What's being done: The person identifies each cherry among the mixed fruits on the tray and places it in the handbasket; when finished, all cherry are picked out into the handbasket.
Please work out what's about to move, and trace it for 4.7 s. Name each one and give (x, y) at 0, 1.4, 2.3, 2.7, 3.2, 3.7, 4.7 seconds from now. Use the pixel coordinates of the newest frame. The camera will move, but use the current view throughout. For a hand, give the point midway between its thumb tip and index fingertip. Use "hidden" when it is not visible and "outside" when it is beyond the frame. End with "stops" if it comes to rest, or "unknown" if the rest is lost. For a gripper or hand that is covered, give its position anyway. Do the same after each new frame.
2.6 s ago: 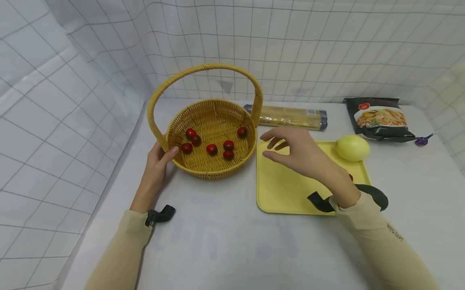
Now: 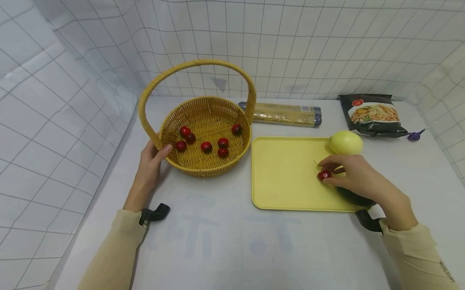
dark red cherry with stem: (324, 176) (257, 141) (204, 156) (194, 162) (192, 163) (195, 146) (195, 146)
right hand: (314, 175) (246, 144) (194, 158) (184, 163) (183, 161) (202, 140) (255, 143)

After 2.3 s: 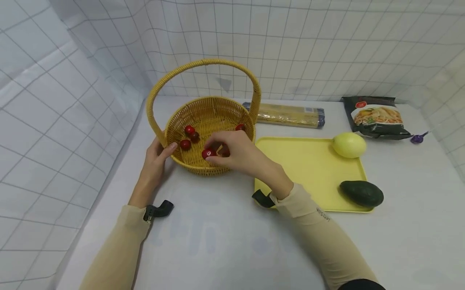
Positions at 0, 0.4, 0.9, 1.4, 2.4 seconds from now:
dark red cherry with stem: (209, 154) (198, 160) (196, 161) (199, 145) (199, 145)
right hand: (199, 156) (189, 160) (188, 159) (207, 138) (259, 142)

